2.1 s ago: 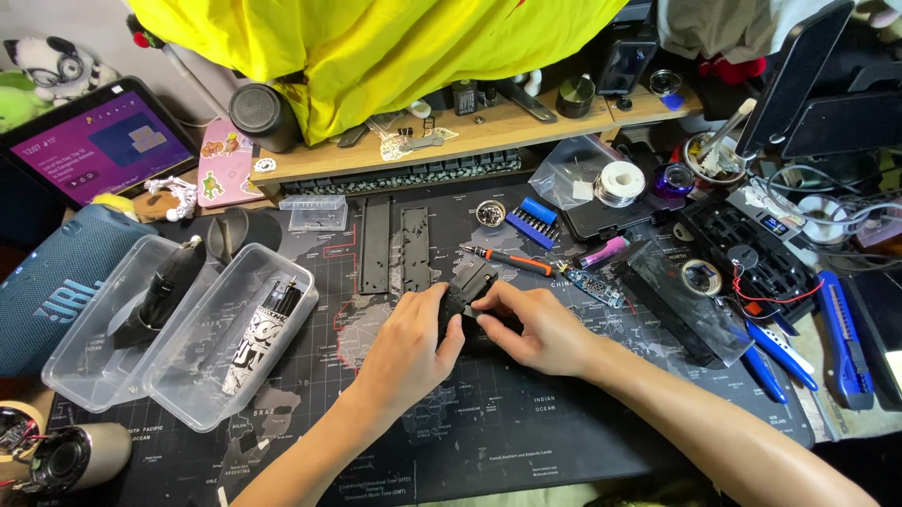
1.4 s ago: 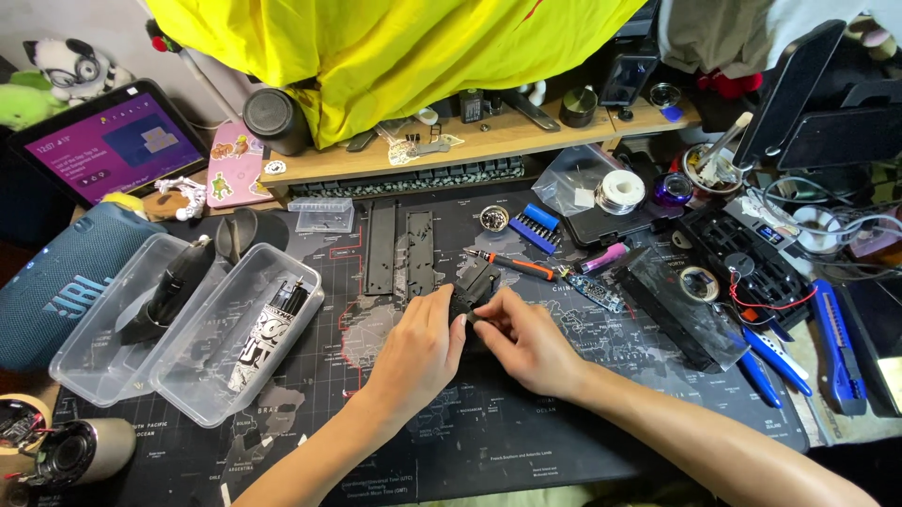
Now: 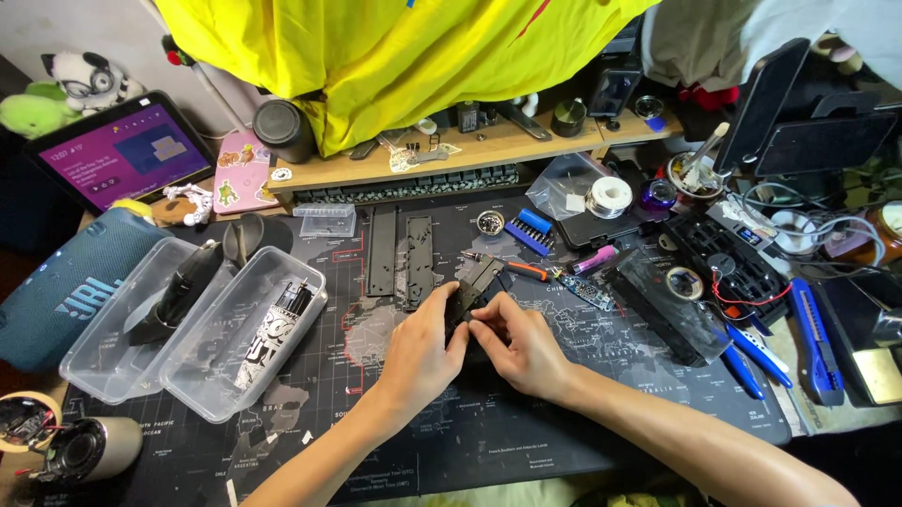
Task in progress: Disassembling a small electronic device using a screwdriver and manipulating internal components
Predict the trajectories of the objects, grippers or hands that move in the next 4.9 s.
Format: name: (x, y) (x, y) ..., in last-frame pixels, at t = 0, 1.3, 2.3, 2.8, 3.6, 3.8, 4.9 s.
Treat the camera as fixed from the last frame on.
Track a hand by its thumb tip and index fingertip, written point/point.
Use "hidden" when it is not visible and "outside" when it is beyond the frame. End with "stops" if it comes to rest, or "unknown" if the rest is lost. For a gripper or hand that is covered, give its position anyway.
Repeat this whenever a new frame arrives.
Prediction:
black-handled pry tool with flat silver blade: (482, 325) (492, 314) (502, 318) (502, 316) (505, 318) (508, 324) hidden
left hand: (462, 327)/(455, 286) (461, 330)/(450, 268) (472, 327)/(462, 268) (472, 324)/(463, 266) (475, 324)/(462, 266) (474, 327)/(461, 268) (480, 340)/(471, 285)
right hand: (475, 328)/(479, 324) (476, 319)/(479, 304) (493, 320)/(493, 313) (491, 320)/(491, 311) (494, 317)/(495, 312) (493, 314)/(495, 335) (512, 312)/(522, 331)

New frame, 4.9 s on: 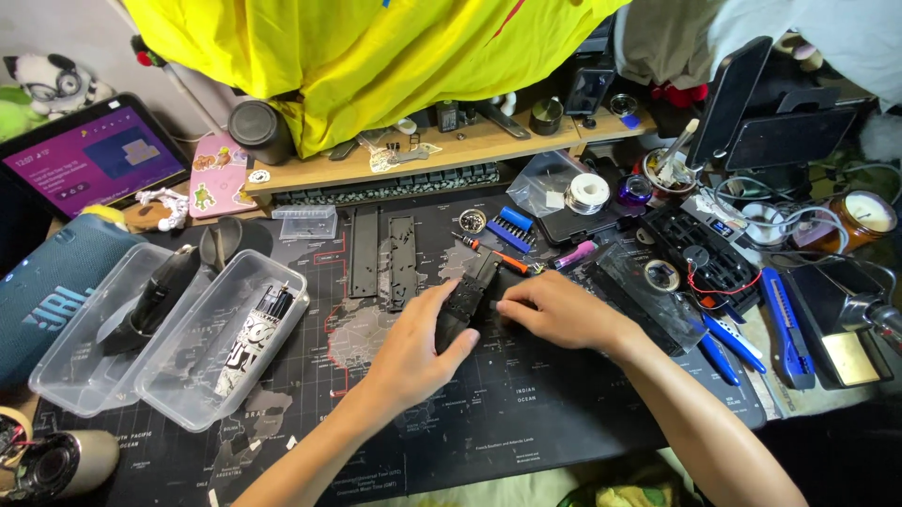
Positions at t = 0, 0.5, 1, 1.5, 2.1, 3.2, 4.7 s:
black rectangular electronic device: (467, 296) (480, 299) (465, 307) (459, 308) (466, 307) (472, 312) (459, 316)
left hand: (467, 335)/(457, 281) (458, 328)/(459, 294) (451, 320)/(462, 290) (447, 329)/(446, 294) (456, 322)/(451, 294) stops
right hand: (497, 306)/(508, 325) (520, 300)/(514, 258) (474, 327)/(475, 306) (475, 316)/(469, 286) (473, 320)/(468, 287) (490, 315)/(476, 255) (486, 305)/(480, 308)

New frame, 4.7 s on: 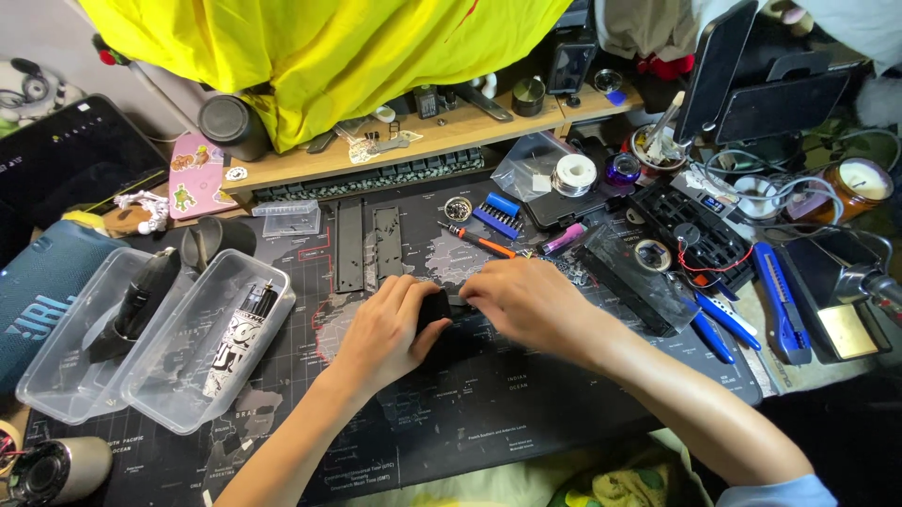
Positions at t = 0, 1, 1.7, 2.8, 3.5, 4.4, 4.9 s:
black rectangular electronic device: (445, 308) (439, 309) (441, 310) (457, 327) (459, 335) (462, 307) (464, 308)
black-handled pry tool with flat silver blade: hidden (467, 299) (462, 290) hidden (500, 282) stops
left hand: (447, 318)/(436, 293) (449, 319)/(439, 296) (451, 324)/(438, 295) (447, 343)/(445, 308) (441, 338)/(442, 308) (456, 339)/(456, 285) (454, 329)/(456, 280)
right hand: (472, 296)/(467, 300) (467, 315)/(471, 309) (459, 309)/(464, 305) (487, 277)/(504, 284) (492, 381)/(442, 299) (471, 318)/(466, 273) (466, 304)/(470, 265)

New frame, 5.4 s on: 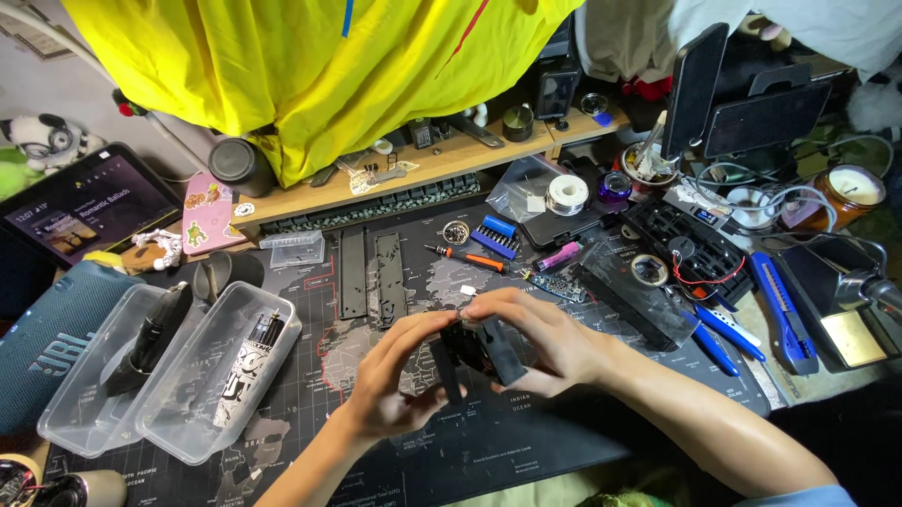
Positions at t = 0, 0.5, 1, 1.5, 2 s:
black rectangular electronic device: (476, 352) (477, 361) (476, 376) (470, 393) (472, 400)
left hand: (452, 391)/(442, 323) (454, 398)/(440, 341) (459, 405)/(448, 337) (450, 390)/(450, 347) (447, 387)/(456, 353)
right hand: (495, 382)/(474, 313) (505, 380)/(467, 322) (492, 404)/(466, 349) (491, 415)/(460, 372) (497, 423)/(464, 377)

